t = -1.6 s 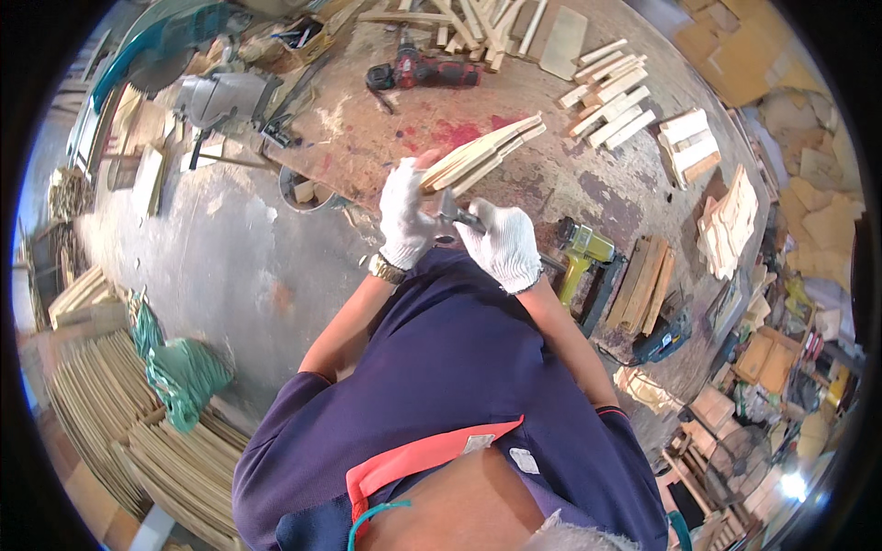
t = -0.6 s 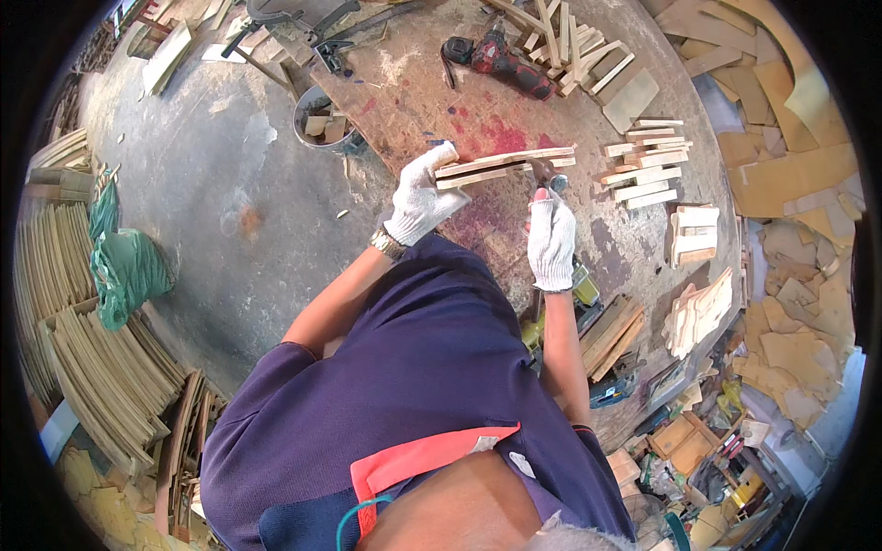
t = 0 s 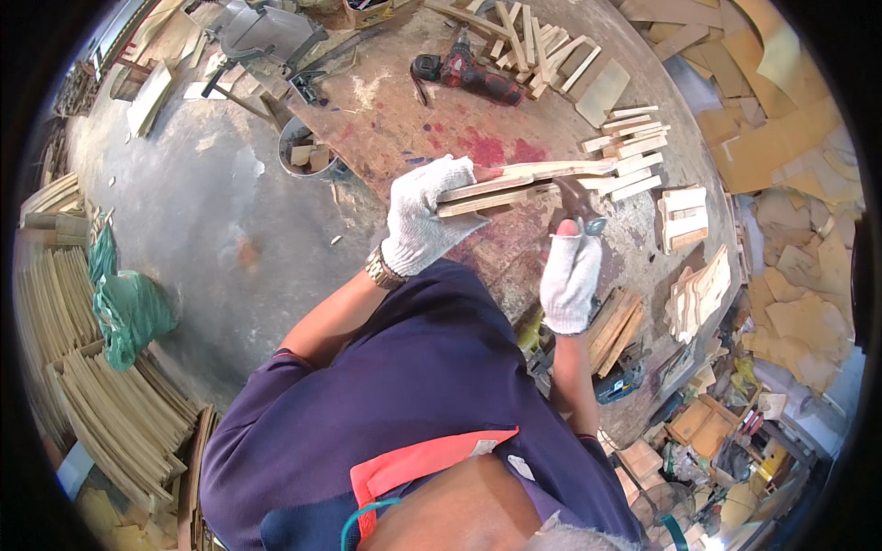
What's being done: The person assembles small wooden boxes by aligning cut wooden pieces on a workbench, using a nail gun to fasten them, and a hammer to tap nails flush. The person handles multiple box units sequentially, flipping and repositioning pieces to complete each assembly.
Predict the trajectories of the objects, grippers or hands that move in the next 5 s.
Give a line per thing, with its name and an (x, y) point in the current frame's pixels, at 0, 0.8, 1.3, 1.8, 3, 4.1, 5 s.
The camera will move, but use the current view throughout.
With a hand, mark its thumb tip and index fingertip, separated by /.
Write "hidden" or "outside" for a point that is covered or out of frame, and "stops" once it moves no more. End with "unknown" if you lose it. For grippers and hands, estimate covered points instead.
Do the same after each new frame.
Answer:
claw hammer: (576, 214) (559, 315) (482, 353) (498, 302) (532, 259) stops
notched plywood panel with dark streak: (521, 175) (493, 215) (482, 218) (482, 174) (516, 149) (512, 152) (520, 159)
pale plywood panel with knots: (496, 200) hidden hidden hidden (519, 175) hidden hidden
left hand: (485, 207)/(466, 184) (509, 299)/(513, 267) (463, 307)/(487, 296) (449, 224)/(463, 182) (456, 178)/(464, 161) (458, 80)/(468, 76) (470, 108)/(475, 105)
right hand: (557, 216)/(545, 238) (535, 306)/(538, 293) (471, 345)/(479, 350) (495, 285)/(501, 288) (557, 164)/(552, 184) (456, 103)/(474, 91) (458, 114)/(491, 111)

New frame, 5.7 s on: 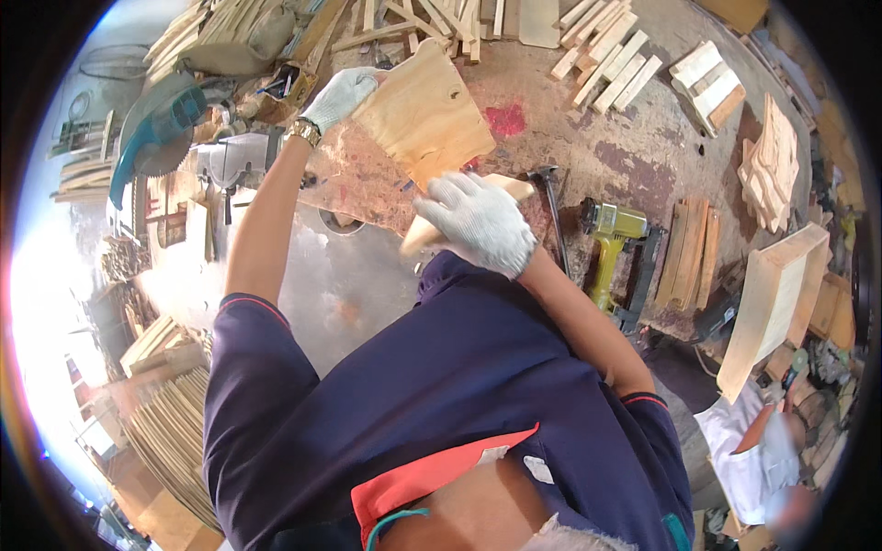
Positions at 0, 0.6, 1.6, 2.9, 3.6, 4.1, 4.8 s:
claw hammer: (554, 214) (554, 214) (490, 202) (425, 194) (545, 193) (566, 177) (567, 175)
notched plywood panel with dark streak: (425, 117) (407, 190) (422, 183) (422, 183) (422, 184) (425, 184) (436, 185)
pale plywood panel with knots: (462, 214) (523, 121) stops
left hand: (376, 80)/(382, 77) (356, 221)/(367, 220) (436, 206)/(390, 180) (444, 204)/(388, 180) (390, 212)/(365, 214) (379, 220)/(386, 222) (448, 240)/(463, 242)
right hand: (436, 233)/(437, 213) (543, 175)/(526, 146) (509, 227)/(519, 224) (450, 203)/(467, 204) (551, 219)/(558, 221) (569, 200)/(587, 189) (507, 198)/(506, 192)

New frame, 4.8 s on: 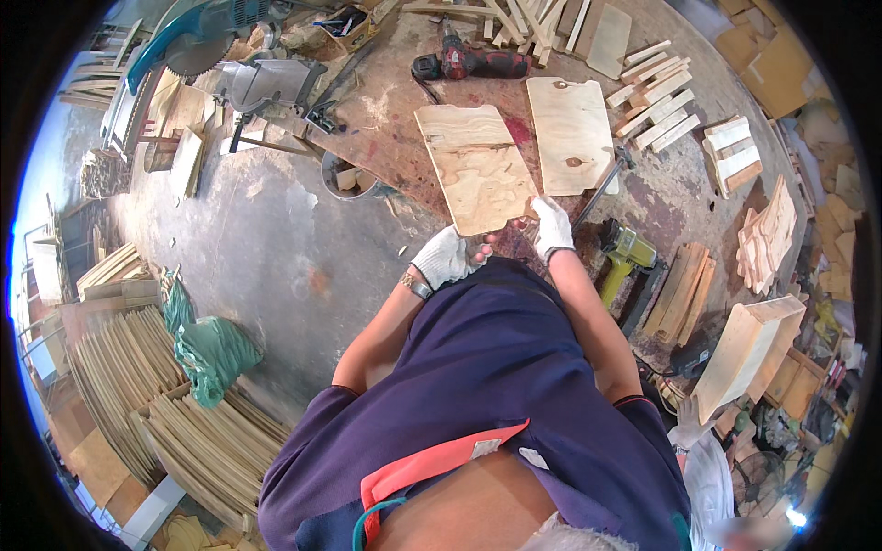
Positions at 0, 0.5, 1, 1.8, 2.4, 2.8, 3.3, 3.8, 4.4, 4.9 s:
flat wooden slat: (675, 132) (675, 132) (675, 132) (675, 132) (675, 132) (675, 132) (677, 127) (463, 206) (485, 167) (471, 170)
left hand: (470, 224)/(485, 230) (414, 185)/(427, 190) (447, 146)/(444, 135) (414, 191)/(391, 178) (421, 186)/(411, 171) (393, 211)/(376, 208) (371, 216)/(356, 211) (407, 212)/(404, 203) (420, 196)/(415, 190) (439, 186)/(433, 181)
right hand: (533, 200)/(531, 194) (544, 195)/(540, 180) (557, 193)/(559, 176) (628, 259)/(627, 253) (649, 144)/(655, 156) (641, 142)/(648, 157) (647, 128)/(645, 127) (511, 217)/(504, 211) (533, 210)/(542, 205) (518, 202)/(520, 199)

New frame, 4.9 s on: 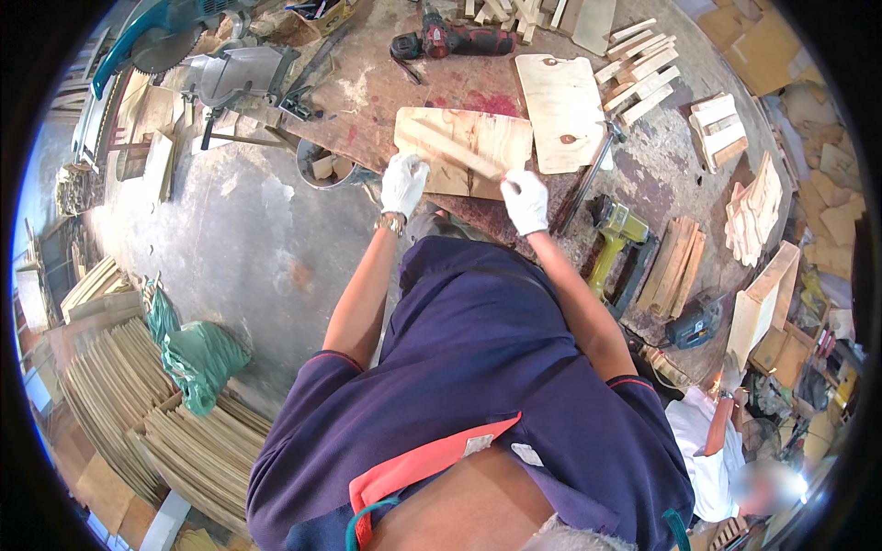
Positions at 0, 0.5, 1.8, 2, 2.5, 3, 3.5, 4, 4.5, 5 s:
claw hammer: (590, 174) (590, 174) (512, 167) (519, 162) (580, 138) (586, 143) stops
flat wooden slat: (455, 150) (446, 152) (475, 162) (475, 162) (475, 162) (470, 162) stops
left hand: (423, 168)/(416, 163) (411, 141)/(397, 125) (473, 186)/(426, 142) (471, 185)/(425, 141) (465, 174)/(424, 141) (421, 155)/(416, 147) (408, 173)/(406, 167) stops
right hand: (506, 181)/(508, 178) (484, 190)/(493, 174) (528, 203)/(535, 203) (535, 198)/(543, 200) (575, 174)/(589, 168) (525, 186)/(529, 174) (517, 179)/(521, 179) stops

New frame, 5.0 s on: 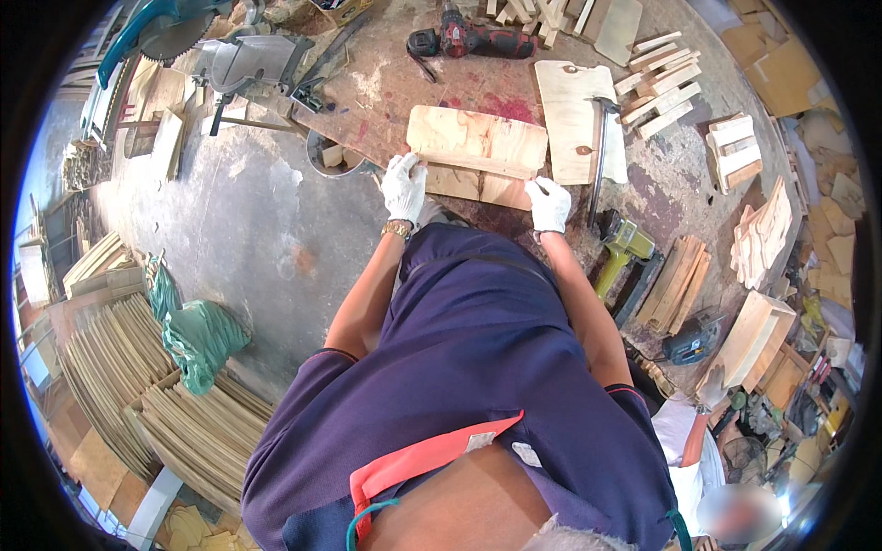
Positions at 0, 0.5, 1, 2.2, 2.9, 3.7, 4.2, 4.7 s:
yellow-green nail gun: (623, 256) (623, 256) (623, 256) (623, 256) (623, 256) (623, 254) (596, 222) (587, 208)
left hand: (422, 167)/(417, 167) (410, 167)/(403, 170) (428, 150)/(411, 162) (428, 151)/(415, 165) (431, 149)/(417, 162) (443, 151)/(417, 168) stops
right hand: (526, 183)/(531, 182) (532, 189)/(538, 183) (533, 191)/(538, 185) (528, 179)/(529, 178) (529, 178)/(531, 175) (606, 249)/(649, 252) (581, 229)/(581, 225) (569, 216)/(571, 212)

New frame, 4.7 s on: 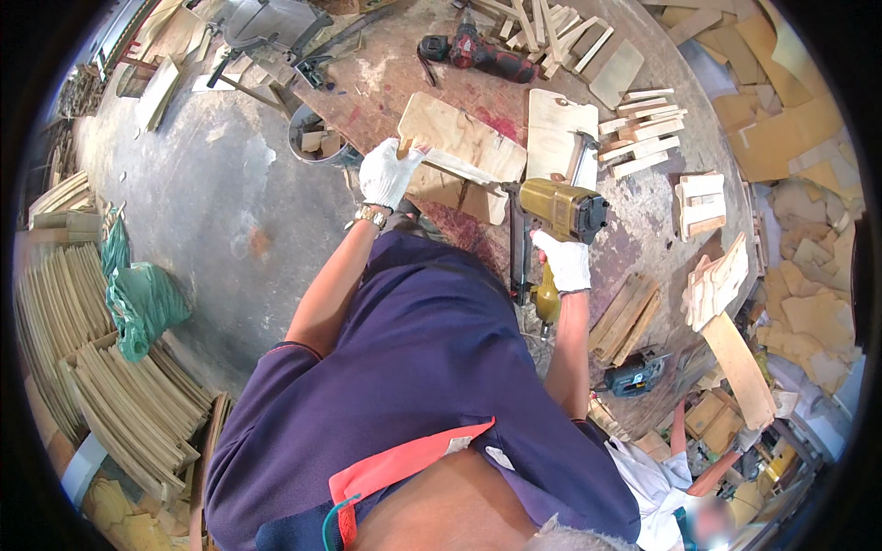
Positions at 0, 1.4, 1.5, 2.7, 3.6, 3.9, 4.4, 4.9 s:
notched plywood panel with dark streak: (460, 156) (460, 156) (460, 156) (468, 163) (491, 153) stops
yellow-green nail gun: (554, 227) (523, 208) (528, 212) (580, 276) (601, 254) (607, 254) (604, 261) (604, 261)
flat wooden slat: (455, 167) (444, 167) (446, 168) (466, 172) (494, 163) stops
thin wooden stick: hidden hidden hidden hidden hidden (552, 39) (514, 100) (454, 180)
left hand: (429, 150)/(398, 161) (417, 150)/(391, 124) (416, 152)/(390, 127) (424, 158)/(402, 154) (531, 89)/(516, 78) (554, 62)/(535, 42) (533, 159)/(536, 156) (440, 167)/(438, 158)
right hand: (533, 235)/(536, 231) (497, 219)/(505, 207) (503, 225)/(510, 214) (568, 281)/(598, 281) (590, 253)/(611, 258) (587, 257)/(614, 260) (538, 188)/(550, 176) (504, 220)/(500, 216)

